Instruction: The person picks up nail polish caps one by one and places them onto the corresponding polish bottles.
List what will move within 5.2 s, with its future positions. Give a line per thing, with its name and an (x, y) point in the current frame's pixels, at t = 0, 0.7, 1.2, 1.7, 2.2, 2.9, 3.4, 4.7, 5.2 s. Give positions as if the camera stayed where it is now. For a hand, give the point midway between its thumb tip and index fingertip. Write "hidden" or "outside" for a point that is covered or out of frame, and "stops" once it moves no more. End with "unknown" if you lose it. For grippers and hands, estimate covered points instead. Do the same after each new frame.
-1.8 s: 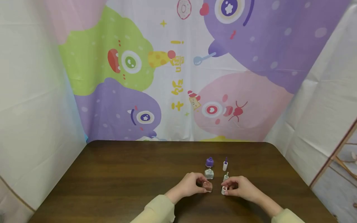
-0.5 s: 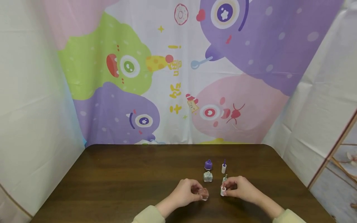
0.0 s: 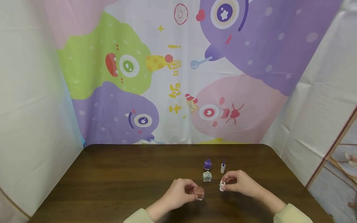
dusty pink nail polish bottle: (199, 193) (190, 185) (184, 181) (179, 175) (180, 173) (183, 175) (184, 180) (187, 187) (185, 187)
white cap with pink brush: (222, 186) (222, 175) (223, 161) (225, 151) (226, 142) (217, 150) (213, 160) (205, 176) (206, 177)
left hand: (195, 189) (187, 182) (181, 177) (176, 172) (177, 170) (181, 172) (182, 177) (185, 183) (184, 183)
right hand: (218, 182) (217, 171) (218, 159) (220, 150) (220, 142) (213, 149) (210, 158) (200, 174) (200, 175)

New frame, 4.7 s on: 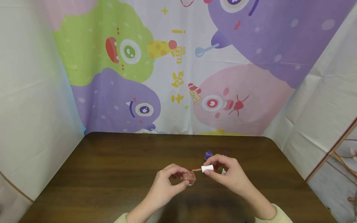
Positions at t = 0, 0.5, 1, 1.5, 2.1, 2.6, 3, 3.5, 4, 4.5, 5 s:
white cap with pink brush: (208, 168) (208, 169) (207, 171) (205, 174) (202, 173) (199, 173) (198, 171) (197, 167) (198, 166) (194, 164) (193, 166)
right hand: (202, 166) (203, 167) (202, 169) (199, 171) (197, 171) (194, 172) (193, 169) (193, 167) (194, 166) (190, 161) (190, 160)

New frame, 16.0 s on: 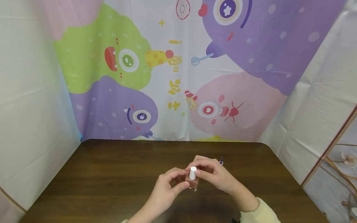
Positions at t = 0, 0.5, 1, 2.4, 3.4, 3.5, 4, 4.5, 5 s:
dusty pink nail polish bottle: (192, 183) (191, 182) (191, 181) (191, 179) (192, 180) (192, 180) (191, 178) (181, 164) (168, 153)
white cap with pink brush: (192, 173) (192, 172) (192, 170) (191, 169) (192, 170) (192, 170) (192, 169) (181, 158) (169, 148)
left hand: (188, 175) (188, 175) (188, 174) (189, 173) (189, 173) (189, 173) (188, 171) (179, 161) (167, 151)
right hand: (189, 169) (188, 168) (188, 167) (187, 165) (187, 167) (187, 167) (186, 165) (201, 151) (216, 150)

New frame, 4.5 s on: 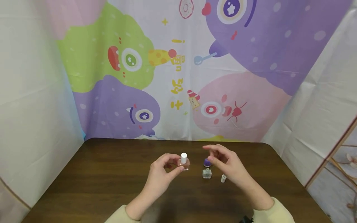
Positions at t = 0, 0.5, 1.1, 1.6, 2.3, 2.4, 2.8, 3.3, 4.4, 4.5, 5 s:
dusty pink nail polish bottle: (184, 164) (171, 153) (163, 149) (162, 150) (162, 156) stops
white cap with pink brush: (184, 158) (171, 147) (163, 144) (162, 145) (162, 150) stops
left hand: (181, 160) (169, 150) (161, 146) (161, 148) (160, 153) (160, 153) (160, 154) (161, 155) (182, 152) (186, 154) (197, 162)
right hand: (203, 151) (219, 150) (225, 159) (225, 166) (224, 172) (224, 173) (220, 174) stops

